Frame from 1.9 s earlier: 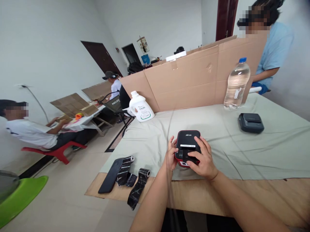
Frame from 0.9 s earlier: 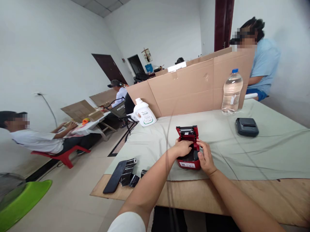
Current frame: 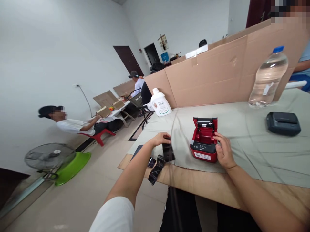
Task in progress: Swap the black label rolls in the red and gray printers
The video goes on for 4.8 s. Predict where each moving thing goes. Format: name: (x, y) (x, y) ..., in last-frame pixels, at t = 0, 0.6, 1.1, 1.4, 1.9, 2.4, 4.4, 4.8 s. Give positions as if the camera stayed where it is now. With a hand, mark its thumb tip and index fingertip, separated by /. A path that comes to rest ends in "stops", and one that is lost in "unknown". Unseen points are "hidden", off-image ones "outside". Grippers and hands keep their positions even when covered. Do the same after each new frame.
red and black label printer: (204, 146) (204, 145) (205, 146) (205, 148) (204, 149) (204, 146) (200, 140) (165, 123)
black label roll: (148, 147) (147, 148) (198, 143) (208, 138) (206, 143) (205, 140) hidden hidden
black label roll: (167, 141) (155, 149) stops
left hand: (172, 144)/(171, 140) (146, 145)/(147, 140) (195, 148)/(203, 141) (205, 141)/(211, 137) (205, 140)/(209, 139) (195, 125)/(197, 122) (188, 137)/(191, 131) (158, 122)/(162, 122)
right hand: (218, 145)/(213, 138) (217, 144)/(213, 138) (217, 144)/(213, 138) (216, 144)/(213, 138) (217, 143)/(213, 138) (206, 154)/(206, 147) (213, 144)/(210, 139) (209, 146)/(207, 145)

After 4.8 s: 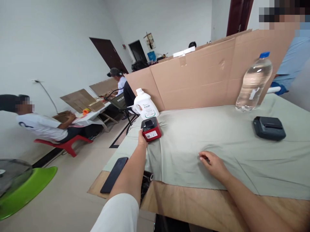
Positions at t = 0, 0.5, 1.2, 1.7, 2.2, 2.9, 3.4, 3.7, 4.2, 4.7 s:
gray label printer: (269, 128) (269, 128) (269, 128) (261, 126) (195, 146) (201, 152) (202, 153) (201, 153) (204, 162) (202, 164)
left hand: (142, 129)/(148, 128) (137, 131)/(140, 130) (190, 146)/(191, 147) (193, 147)/(193, 147) (194, 150)/(186, 138) (192, 147)/(192, 140) (194, 149)/(195, 148) (194, 149)/(195, 148) (195, 152)/(197, 152) (201, 158)/(199, 150)
right hand: (202, 157)/(199, 155) (201, 158)/(198, 156) (211, 143)/(212, 138) (250, 132)/(269, 124) (194, 160)/(197, 144) (202, 149)/(210, 138) (203, 153)/(207, 137) (207, 149)/(206, 138) (210, 143)/(212, 152) (209, 144)/(211, 148)

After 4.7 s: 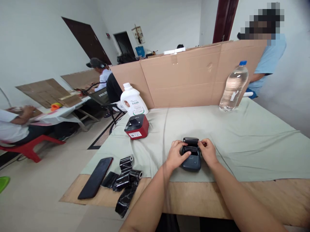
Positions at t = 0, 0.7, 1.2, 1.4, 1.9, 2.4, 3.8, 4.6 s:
black label roll: (126, 162) (126, 162) (126, 162) (126, 162) (126, 163) (155, 147) hidden hidden
thin black and white label roll: (191, 150) (187, 146) (123, 160) (117, 177) (119, 181) stops
left hand: (190, 152)/(188, 145) (182, 143)/(183, 143) (116, 162)/(118, 158) (106, 183)/(111, 179) (124, 164)/(127, 157) (154, 153)/(156, 146) (179, 141)/(179, 141) (185, 145)/(183, 137)
right hand: (198, 140)/(199, 144) (199, 140)/(196, 138) (199, 140)/(196, 138) (199, 140)/(196, 138) (199, 140)/(196, 138) (198, 140)/(196, 138) (199, 139)/(200, 144) (191, 145)/(192, 141)

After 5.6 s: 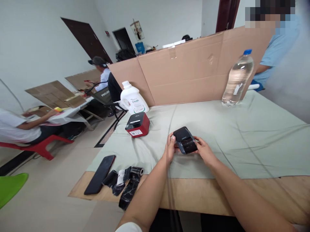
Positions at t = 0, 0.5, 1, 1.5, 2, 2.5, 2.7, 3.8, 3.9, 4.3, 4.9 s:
red and black label printer: (138, 125) (138, 125) (138, 125) (139, 124) (157, 124) (184, 135) (184, 136) (183, 136) (183, 139) stops
gray label printer: (185, 140) (238, 118) (241, 119) stops
left hand: (175, 136)/(174, 133) (184, 141)/(182, 143) (185, 143)/(184, 144) (146, 123)/(136, 119) (162, 124)/(154, 118) (195, 141)/(183, 130) (189, 139)/(179, 130) (173, 138)/(167, 125) (174, 138)/(167, 126) (173, 132)/(174, 126) (193, 135)/(185, 132)
right hand: (192, 139)/(191, 137) (246, 116)/(244, 118) (240, 128)/(238, 129) (223, 136)/(223, 137) (223, 136)/(221, 138) (223, 136)/(222, 138) (223, 137)/(222, 138) (188, 137)/(194, 126) (188, 137)/(196, 126) (198, 136)/(196, 129) (198, 136)/(196, 130)

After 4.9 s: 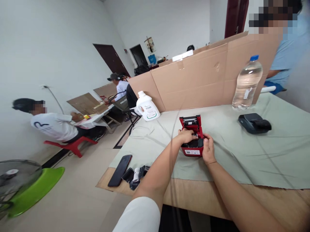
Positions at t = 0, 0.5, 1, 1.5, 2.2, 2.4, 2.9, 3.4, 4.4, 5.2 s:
red and black label printer: (193, 143) (192, 143) (192, 142) (193, 142) (192, 143) (192, 142) (192, 140) (191, 139) (192, 138) (150, 130)
black label roll: (193, 137) (149, 143) (142, 151) (135, 158) stops
black label roll: (147, 169) (147, 169) (149, 172) (186, 145) (193, 138) (192, 138) hidden hidden hidden hidden
left hand: (201, 139)/(194, 136) (155, 146)/(154, 141) (146, 169)/(151, 160) (186, 150)/(190, 141) (192, 131)/(195, 130) (188, 124)/(188, 119) (188, 137)/(189, 132) (188, 140)/(190, 137) (185, 144)/(183, 134) (138, 129)/(141, 130)
right hand: (206, 140)/(204, 134) (205, 140)/(203, 135) (204, 139)/(203, 135) (203, 139)/(202, 136) (205, 140)/(202, 134) (199, 143)/(195, 139) (194, 145)/(193, 145) (191, 144)/(194, 138) (205, 137)/(201, 136) (188, 150)/(187, 148)

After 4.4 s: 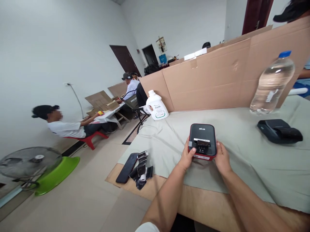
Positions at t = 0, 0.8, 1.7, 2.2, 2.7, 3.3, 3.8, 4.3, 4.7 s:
red and black label printer: (202, 142) (158, 129) stops
gray label printer: (278, 131) (278, 131) (278, 131) (271, 128) (241, 140) (202, 155) (206, 156) (206, 156) (209, 161)
left hand: (195, 148)/(193, 136) (146, 128)/(149, 128) (191, 145)/(192, 148) (192, 146)/(194, 148) (198, 148)/(197, 145) (202, 157)/(193, 139) (198, 151)/(198, 141) (198, 151)/(197, 141) (201, 153)/(201, 145)
right hand: (218, 142)/(212, 139) (197, 153)/(196, 151) (199, 169)/(196, 168) (262, 132)/(280, 123) unknown

